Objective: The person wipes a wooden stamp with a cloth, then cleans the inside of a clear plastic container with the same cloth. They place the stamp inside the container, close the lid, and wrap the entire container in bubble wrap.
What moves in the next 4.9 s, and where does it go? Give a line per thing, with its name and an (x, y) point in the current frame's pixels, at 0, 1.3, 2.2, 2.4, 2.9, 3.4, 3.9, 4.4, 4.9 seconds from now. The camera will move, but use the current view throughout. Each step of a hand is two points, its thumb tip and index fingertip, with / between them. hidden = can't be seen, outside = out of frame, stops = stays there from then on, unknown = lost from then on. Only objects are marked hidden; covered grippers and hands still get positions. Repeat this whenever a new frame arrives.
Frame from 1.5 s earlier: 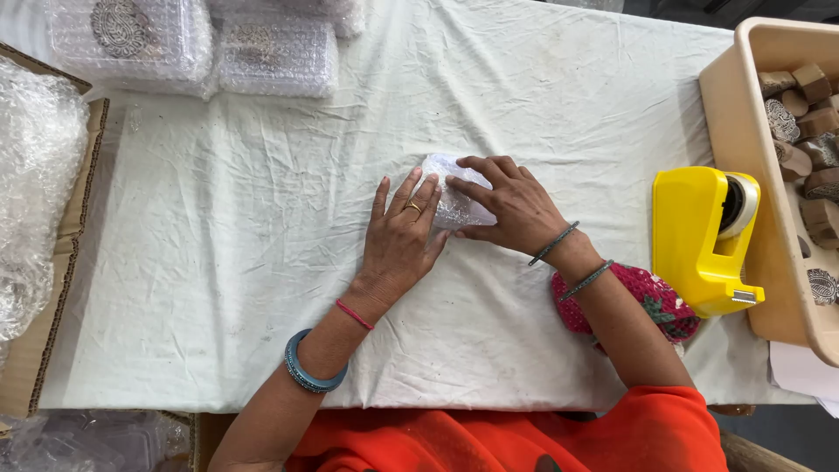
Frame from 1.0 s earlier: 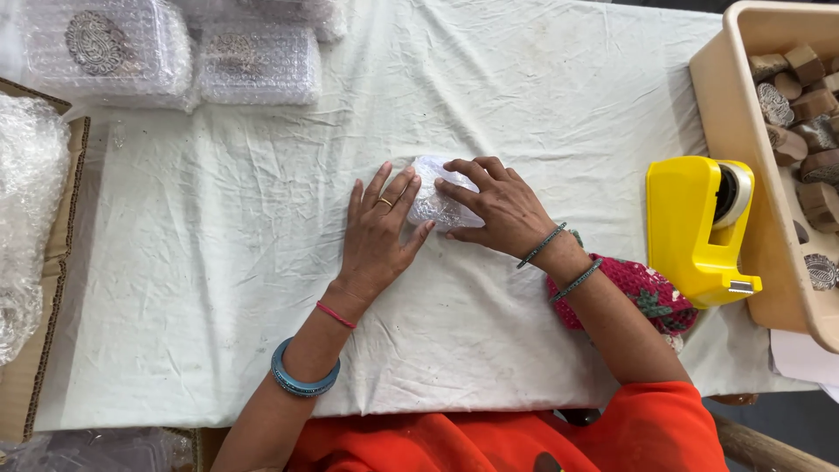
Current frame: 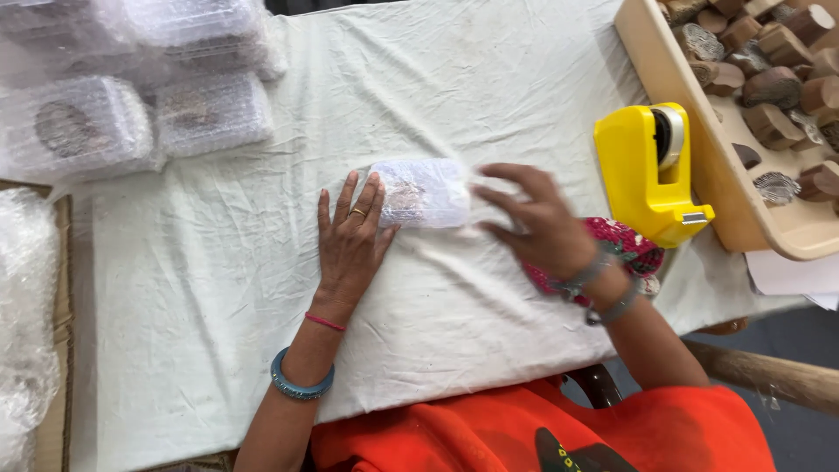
strip of clear tape: hidden (693, 235) (631, 236) (479, 215) (392, 191) (395, 196) (403, 201) hidden hidden
left hand: (398, 228)/(382, 185) (385, 244)/(370, 202) (399, 241)/(384, 199) (403, 239)/(388, 198) (410, 235)/(387, 193) (408, 232)/(383, 200) (411, 234)/(392, 190) (391, 206)/(368, 171) (365, 194)/(370, 173)
right hand: (484, 229)/(475, 191) (699, 244)/(694, 248) (651, 225)/(647, 232) (487, 211)/(492, 214) (392, 184)/(406, 188) (394, 189)/(411, 188) (405, 195)/(441, 192) (497, 178)/(502, 168) (477, 203)/(478, 173)

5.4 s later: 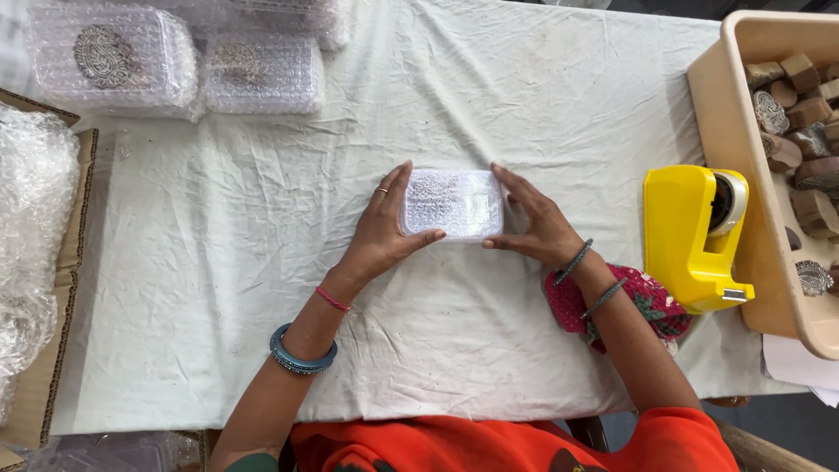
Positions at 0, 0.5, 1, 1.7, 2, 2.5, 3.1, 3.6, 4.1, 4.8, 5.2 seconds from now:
bubble-wrapped plastic container: (452, 205) (448, 202) (447, 210) (440, 203) (437, 201) (426, 189) (244, 43) (229, 33) (220, 33) (229, 33) (229, 33)
bubble-wrapped plastic container: (113, 58) (113, 58) (113, 58) (113, 58) (113, 58) (113, 58) (113, 58) (98, 28) (84, 28) (103, 39) (79, 22)
left hand: (444, 235)/(407, 162) (444, 238)/(414, 165) (442, 241)/(411, 167) (442, 240)/(410, 167) (440, 231)/(409, 162) (417, 207)/(379, 145) (209, 112)/(89, 64) (161, 52)/(140, 19) (150, 76)/(124, 11) (196, 121)/(123, 108) (193, 114)/(122, 100)
right hand: (485, 248)/(494, 165) (456, 265)/(458, 189) (474, 252)/(471, 205) (452, 242)/(455, 195) (447, 243)/(454, 195) (453, 226)/(447, 148) (285, 87)/outside (273, 77)/outside (265, 68)/(244, 29) (142, 106)/outside (105, 58)/outside

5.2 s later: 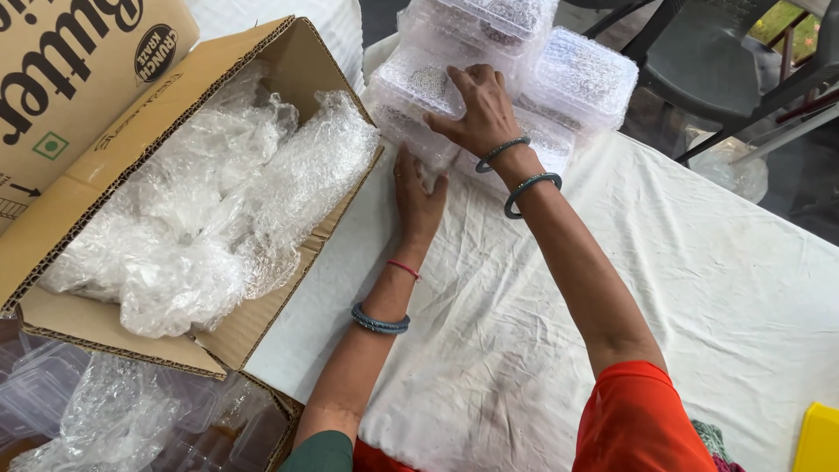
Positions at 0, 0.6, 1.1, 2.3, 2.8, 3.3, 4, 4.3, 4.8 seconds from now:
red and green patterned cloth: (714, 448) (714, 448) (714, 448) (714, 448) outside outside stops
left hand: (446, 175)/(404, 143) (423, 162)/(403, 143) (431, 142)/(408, 150) (560, 307)/(566, 293) (563, 315)/(572, 301) (567, 317)/(576, 304) (562, 316)/(574, 303) (553, 310)/(563, 297) (581, 317)/(591, 308)
right hand: (430, 120)/(453, 66) (431, 127)/(443, 79) (430, 124)/(444, 90) outside outside outside outside outside outside

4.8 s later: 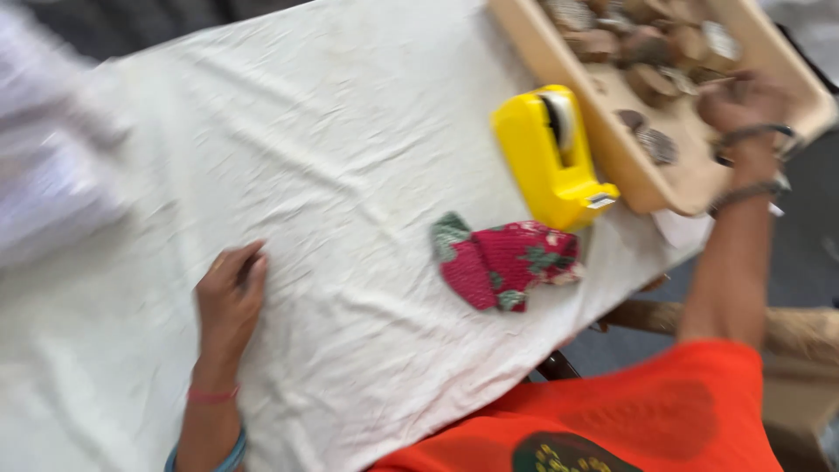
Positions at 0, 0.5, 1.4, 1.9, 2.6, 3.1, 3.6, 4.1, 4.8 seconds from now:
red and green patterned cloth: (502, 262) (502, 262) (394, 251) (333, 271) (359, 251) (367, 244) (359, 246) (324, 260) (357, 232)
heart-shaped carved wooden stamp: (589, 192) (293, 303) (304, 304) (293, 297) (277, 288) (275, 287) (262, 263) (267, 268) (274, 266)
left hand: (262, 259)/(261, 243) (304, 259)/(341, 232) (308, 223)/(357, 235) (308, 221)/(337, 246) (280, 225)/(321, 237) (308, 232)/(331, 240) (265, 231)/(298, 228) (278, 229)/(303, 230) (315, 237)/(318, 211)
right hand: (713, 93)/(729, 70) (352, 301)/(351, 238) (414, 233)/(399, 215) (341, 273)/(329, 266) (356, 229)/(354, 206) (352, 233)/(371, 226) (348, 252)/(363, 235) (341, 263)/(319, 247) (345, 228)/(346, 203)

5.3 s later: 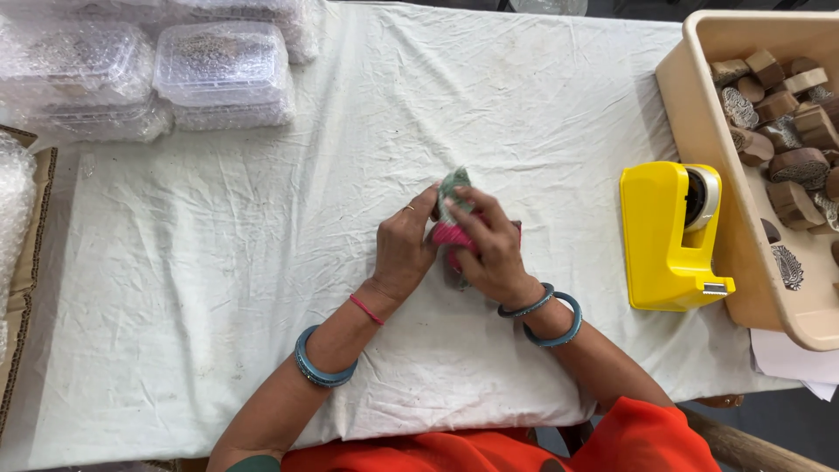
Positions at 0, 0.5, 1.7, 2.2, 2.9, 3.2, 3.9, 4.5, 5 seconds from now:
red and green patterned cloth: (454, 223) (482, 230) (465, 224) (468, 228) (475, 223) (465, 218) (475, 231) (491, 230) (462, 231)
heart-shaped carved wooden stamp: (450, 192) (445, 193) (437, 192) (439, 192) (442, 198) (441, 195) (452, 218) (458, 214) (437, 199)
left hand: (456, 221)/(441, 182) (437, 201)/(433, 181) (428, 194)/(431, 174) (427, 192)/(429, 167) (449, 214)/(448, 173) (458, 223)/(444, 172) (458, 234)/(453, 187) (446, 211)/(457, 193) (420, 188)/(430, 181)
right hand: (465, 239)/(449, 198) (487, 210)/(474, 193) (469, 224)/(467, 207) (470, 221)/(470, 208) (467, 217)/(473, 206) (467, 217)/(461, 198) (490, 214)/(468, 201) (493, 199)/(483, 198) (453, 216)/(458, 189)

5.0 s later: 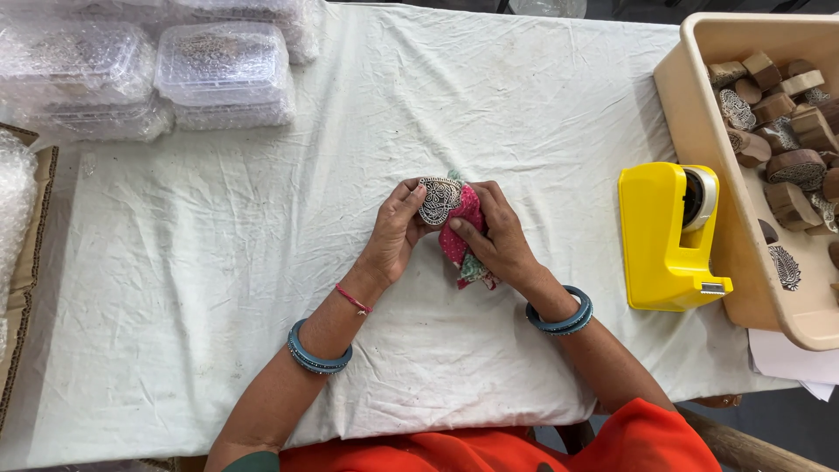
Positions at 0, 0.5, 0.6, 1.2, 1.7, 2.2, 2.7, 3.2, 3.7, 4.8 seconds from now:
red and green patterned cloth: (463, 231) (473, 233) (471, 234) (479, 225) (464, 232) (470, 232) (484, 221) (477, 238) (447, 223) (447, 219)
heart-shaped carved wooden stamp: (438, 199) (438, 201) (420, 189) (433, 206) (437, 195) (439, 200) (451, 206) (447, 194) hidden (424, 219)
left hand: (421, 188)/(430, 181) (439, 202)/(441, 176) (420, 193)/(422, 174) (428, 194)/(440, 185) (420, 190)/(426, 165) (440, 211)/(430, 181) (446, 211)/(414, 161) (440, 204)/(442, 177) (444, 226)/(434, 165) (450, 221)/(442, 179)
right hand: (453, 216)/(459, 190) (473, 203)/(474, 202) (474, 208)/(474, 207) (483, 198)/(489, 200) (465, 215)/(468, 203) (445, 223)/(462, 199) (482, 196)/(484, 178) (461, 216)/(487, 216) (455, 237)/(437, 213) (462, 233)/(439, 208)

